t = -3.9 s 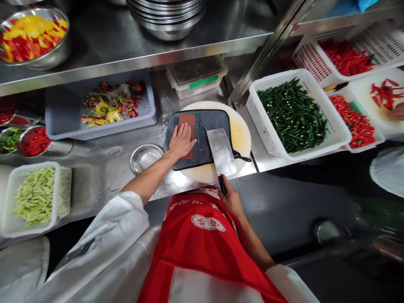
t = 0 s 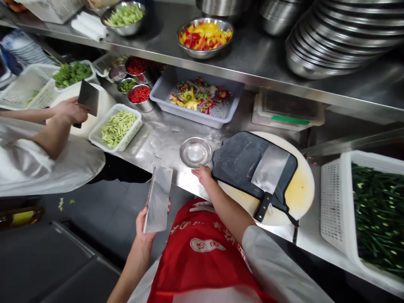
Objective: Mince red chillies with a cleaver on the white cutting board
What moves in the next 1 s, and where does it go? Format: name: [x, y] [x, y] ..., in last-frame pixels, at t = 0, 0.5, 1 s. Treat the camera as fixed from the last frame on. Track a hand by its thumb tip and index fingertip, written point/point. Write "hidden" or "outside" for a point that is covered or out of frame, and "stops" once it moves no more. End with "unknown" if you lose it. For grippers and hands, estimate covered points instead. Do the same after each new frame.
brown and grey whetstone: [158, 199] [162, 195] [192, 201]
small empty steel bowl: [196, 152] [195, 146] [233, 238]
left hand: [148, 206]/[157, 194] [154, 203]/[163, 191] [182, 196]/[186, 192]
right hand: [197, 164]/[198, 165] [197, 161]/[199, 161] [239, 272]/[232, 274]

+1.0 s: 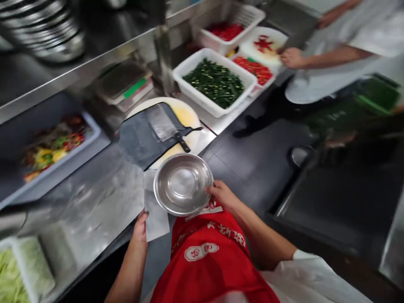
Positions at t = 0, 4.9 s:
steel cleaver with black handle: [165, 126] [155, 133]
right hand: [204, 191]/[205, 196] [151, 140]/[154, 138]

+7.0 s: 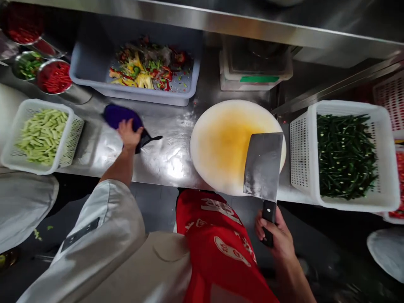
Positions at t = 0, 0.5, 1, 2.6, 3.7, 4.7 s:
steel cleaver with black handle: [264, 173] [230, 167] [181, 179] [237, 175] [293, 146] [297, 152]
grey and purple cloth: [128, 125] [156, 194] [171, 149] [157, 80] [166, 119] [166, 119]
left hand: [145, 132]/[134, 125] [156, 194]/[162, 188] [179, 131]/[176, 125] [133, 46]/[145, 51] [219, 136]/[203, 131] outside
right hand: [260, 218]/[265, 212] [226, 219]/[229, 203] [184, 215]/[185, 187] [236, 223]/[235, 204] [291, 187]/[285, 167] [361, 209]/[349, 200]

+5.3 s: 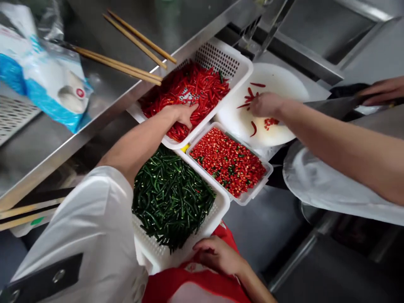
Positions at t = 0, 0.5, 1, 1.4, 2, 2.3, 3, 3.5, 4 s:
handful of red chillies: hidden hidden [189, 106] [184, 96] outside outside outside outside outside
left hand: [192, 132]/[200, 105] [205, 121]/[196, 100] [189, 111]/[192, 99] [187, 107]/[192, 92] [127, 237]/[132, 215] [89, 301]/[84, 285] outside outside outside
right hand: [200, 259]/[192, 254] [199, 251]/[191, 245] [201, 254]/[192, 249] [199, 250]/[193, 250] [167, 266]/[167, 266] outside/[84, 300] outside outside outside

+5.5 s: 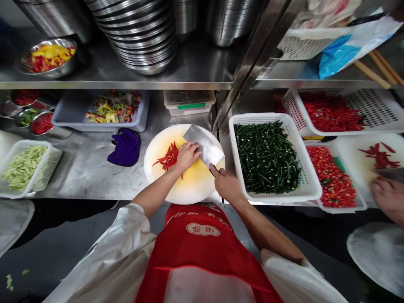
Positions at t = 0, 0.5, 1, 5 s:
steel cleaver with black handle: [206, 148] [220, 168] [211, 166] [209, 164]
left hand: [199, 153]/[199, 148] [174, 214]/[186, 212] [166, 207]/[169, 205] [195, 158]/[195, 158]
right hand: [218, 179]/[210, 165] [225, 203]/[225, 185] [222, 198]/[216, 178] [223, 181]/[218, 178]

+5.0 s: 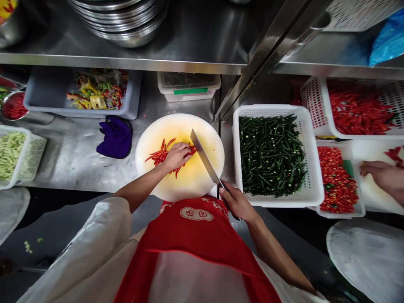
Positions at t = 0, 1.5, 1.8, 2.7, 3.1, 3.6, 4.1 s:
steel cleaver with black handle: [206, 162] [202, 161] [195, 153] [194, 153] [190, 148] [201, 165] [192, 154]
right hand: [220, 188]/[214, 180] [217, 187]/[212, 180] [209, 178]/[206, 174] [208, 179]/[206, 173] [204, 174]/[201, 171] [216, 191]/[212, 185] [209, 182]/[205, 177]

